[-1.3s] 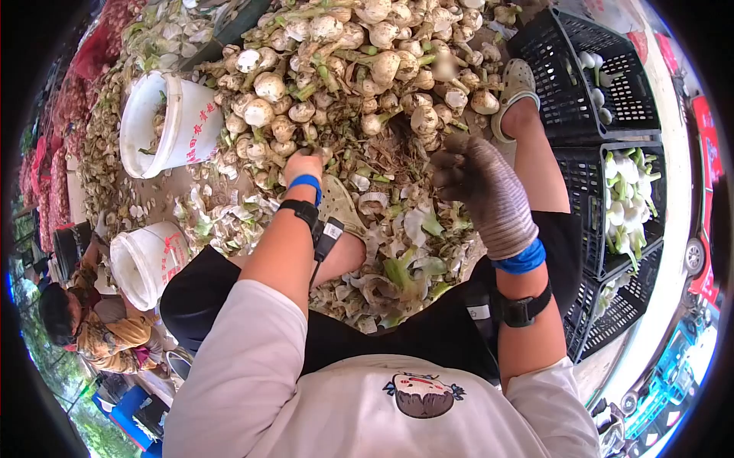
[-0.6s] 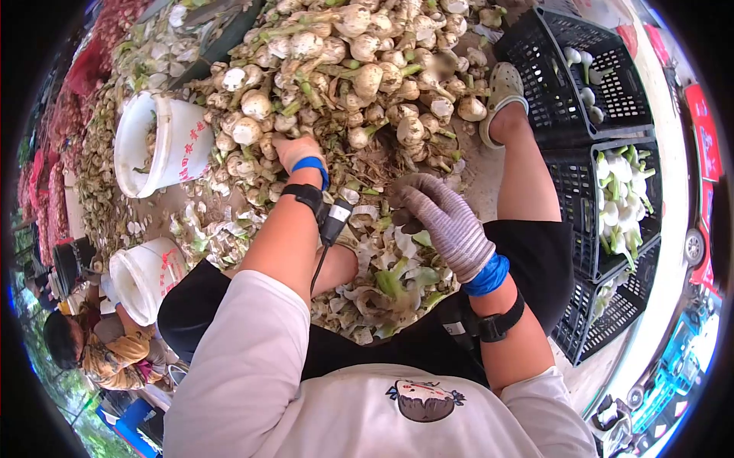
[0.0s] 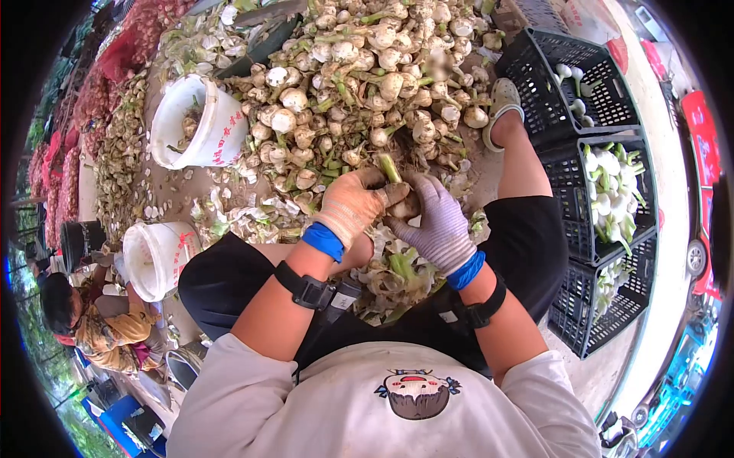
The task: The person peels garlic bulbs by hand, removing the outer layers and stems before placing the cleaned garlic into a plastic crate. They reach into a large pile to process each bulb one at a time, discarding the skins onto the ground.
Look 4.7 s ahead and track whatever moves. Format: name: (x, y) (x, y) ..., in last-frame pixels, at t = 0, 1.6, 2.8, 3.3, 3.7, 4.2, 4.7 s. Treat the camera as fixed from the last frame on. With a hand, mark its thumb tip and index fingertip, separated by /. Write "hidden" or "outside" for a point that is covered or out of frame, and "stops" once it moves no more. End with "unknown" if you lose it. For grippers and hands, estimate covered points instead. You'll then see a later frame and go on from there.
garlic bulb with stalk: (401, 200) (442, 246) hidden hidden hidden hidden hidden
left hand: (409, 192)/(393, 184) (404, 217)/(412, 209) (382, 218)/(413, 231) (374, 231)/(411, 235) (343, 192)/(406, 195) (360, 146)/(405, 166) (383, 141)/(381, 146)
right hand: (395, 221)/(406, 175) (457, 225)/(432, 218) (382, 225)/(384, 211) (402, 232)/(389, 229) (376, 241)/(385, 201) (410, 199)/(416, 181) (389, 100)/(393, 73)

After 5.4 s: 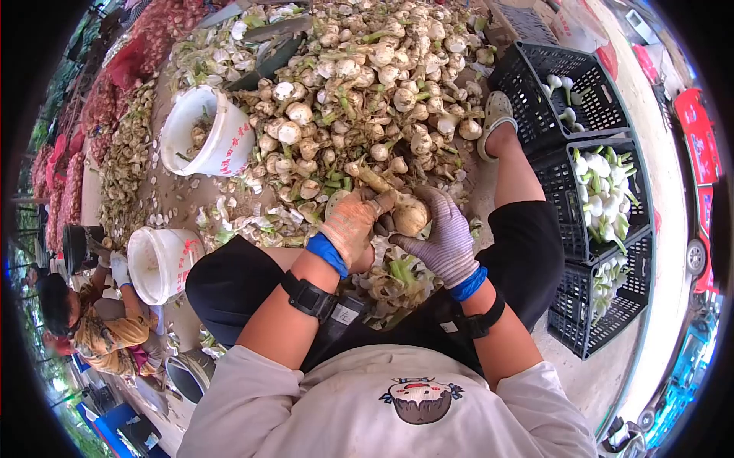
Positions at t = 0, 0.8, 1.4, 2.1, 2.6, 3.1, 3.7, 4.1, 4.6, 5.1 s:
large garlic bulb with stalk: (408, 214) (441, 241) (515, 135) hidden hidden hidden hidden hidden hidden hidden
garlic bulb with stalk: hidden hidden hidden (419, 168) (435, 209) (436, 202) (435, 224) (519, 136) hidden hidden
garlic bulb with stalk: (380, 151) (380, 151) (380, 151) (380, 151) (380, 151) (380, 151) (380, 151) (380, 151) (403, 163) (414, 205)
left hand: (395, 220)/(390, 195) (385, 202)/(394, 193) (405, 204)/(388, 176) (406, 175)/(407, 153) (409, 215)/(414, 194) (416, 215)/(407, 199) (392, 230)/(400, 211) (420, 236)/(416, 206) (400, 148)/(390, 152) (400, 205)/(401, 188)
right hand: (397, 240)/(420, 189) (471, 198)/(434, 204) (546, 137)/(517, 125) (415, 185)/(424, 139) (427, 231)/(426, 189) (443, 202)/(430, 204) (447, 190)/(427, 200) (538, 135)/(515, 127) (441, 155)/(440, 142) (411, 214)/(416, 175)

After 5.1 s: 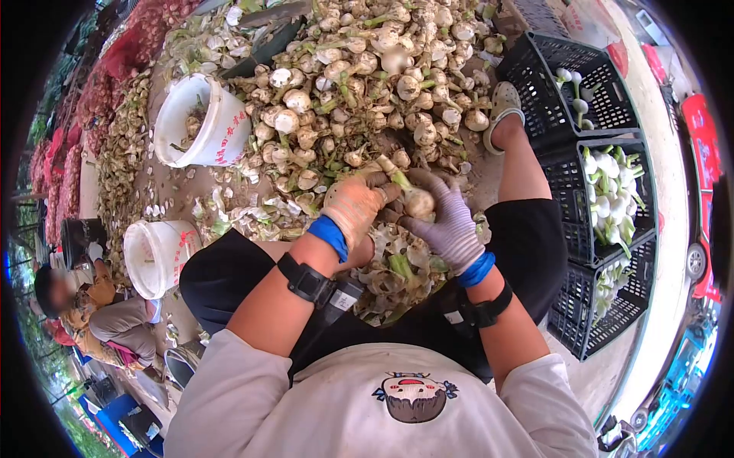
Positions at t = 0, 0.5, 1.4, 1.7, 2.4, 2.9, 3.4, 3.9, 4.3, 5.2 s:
garlic bulb with stalk: (417, 203) (439, 249) (464, 219) (641, 249) hidden hidden hidden hidden hidden hidden
small garlic bulb with stalk: (400, 159) (400, 159) (400, 159) (405, 156) (428, 201) (446, 221) (445, 221) (461, 211) (472, 211) hidden
left hand: (402, 202)/(403, 184) (412, 256)/(433, 240) (426, 214)/(435, 218) (406, 183)/(405, 163) (434, 209)/(424, 184) (426, 240)/(432, 216) (407, 202)/(416, 196) (457, 225)/(465, 201) (443, 234)/(457, 223) (449, 172)/(466, 167)
right hand: (414, 213)/(420, 171) (473, 207)/(443, 209) (491, 191)/(480, 190) (615, 201)/(616, 183) (425, 217)/(436, 175) (468, 209)/(466, 195) (460, 201)/(445, 205) (464, 196)/(456, 186) (492, 184)/(477, 185) (452, 181)/(479, 155)

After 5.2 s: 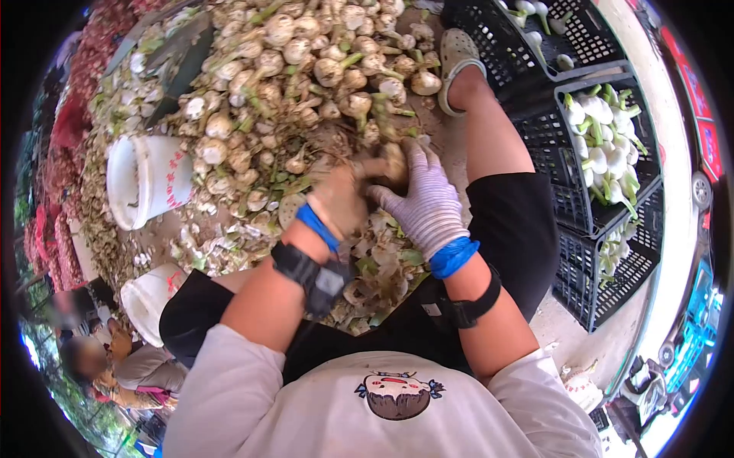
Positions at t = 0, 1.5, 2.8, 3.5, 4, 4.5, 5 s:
garlic bulb with long stalk: (392, 167) (401, 226) hidden hidden hidden hidden hidden
garlic bulb with thick stalk: hidden hidden (399, 133) (367, 216) (366, 218) (371, 212) (369, 209)
left hand: (379, 176)/(399, 164) (358, 247)/(360, 221) (390, 125)/(387, 122) (323, 221)/(326, 203) (341, 255)/(336, 230) (365, 267)/(356, 229) (344, 234)/(339, 216)
right hand: (383, 188)/(415, 144) (410, 187)/(401, 186) (430, 116)/(431, 97) (367, 224)/(368, 182) (367, 246)/(366, 190) (390, 205)/(381, 175) (366, 235)/(385, 190)

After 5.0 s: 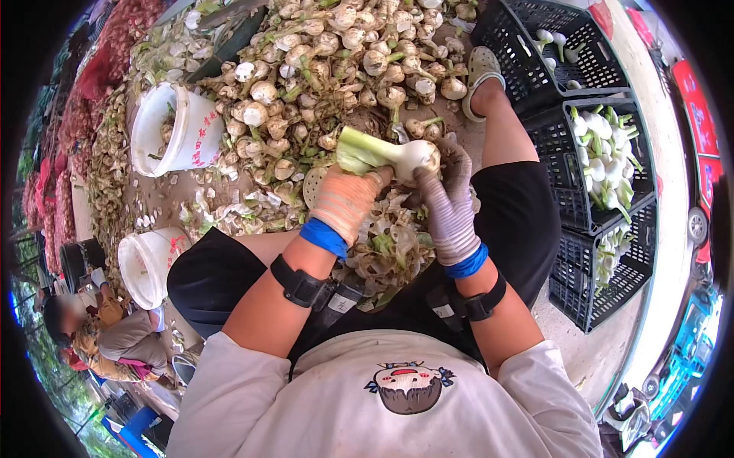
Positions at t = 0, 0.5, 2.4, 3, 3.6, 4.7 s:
small garlic bulb with stalk: hidden hidden hidden (376, 163) (415, 210) (421, 190)
left hand: (391, 181)/(386, 167) (400, 194)/(391, 178) (337, 140)/(325, 138) (374, 169)/(365, 153) (390, 208)/(390, 186) (396, 210)/(393, 196)
right hand: (418, 174)/(434, 145) (419, 163)/(437, 138) (446, 99)/(428, 106) (383, 183)/(385, 145) (436, 174)/(421, 172) (451, 169)/(429, 167)

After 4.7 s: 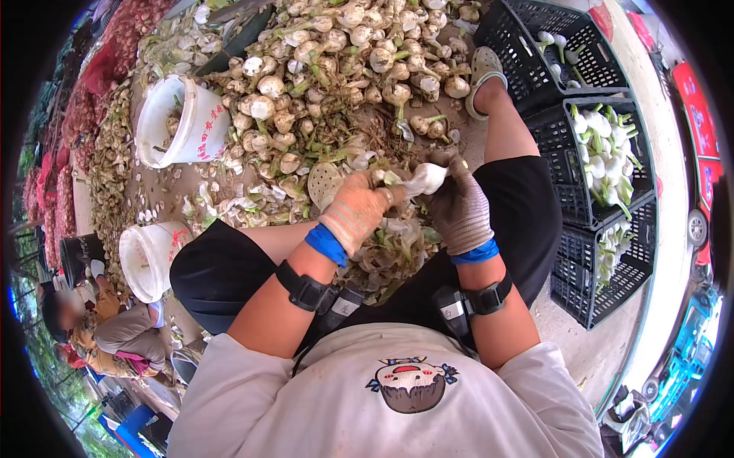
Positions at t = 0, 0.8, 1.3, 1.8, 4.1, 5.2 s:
small garlic bulb with stalk: (428, 179) (435, 166) hidden hidden hidden hidden
garlic bulb with stalk: hidden hidden (263, 109) (395, 163) hidden hidden
garlic bulb with green stalk: hidden hidden hidden hidden (363, 148) (421, 193)
left hand: (404, 197)/(400, 184) (419, 217)/(415, 197) (271, 112)/(249, 102) (386, 147)/(377, 150) (368, 155)/(364, 139) (383, 207)/(401, 177)
right hand: (457, 159)/(436, 156) (463, 146)/(444, 147) (505, 119)/(468, 116) (384, 175)/(400, 142) (349, 161)/(369, 119) (425, 157)/(414, 156)

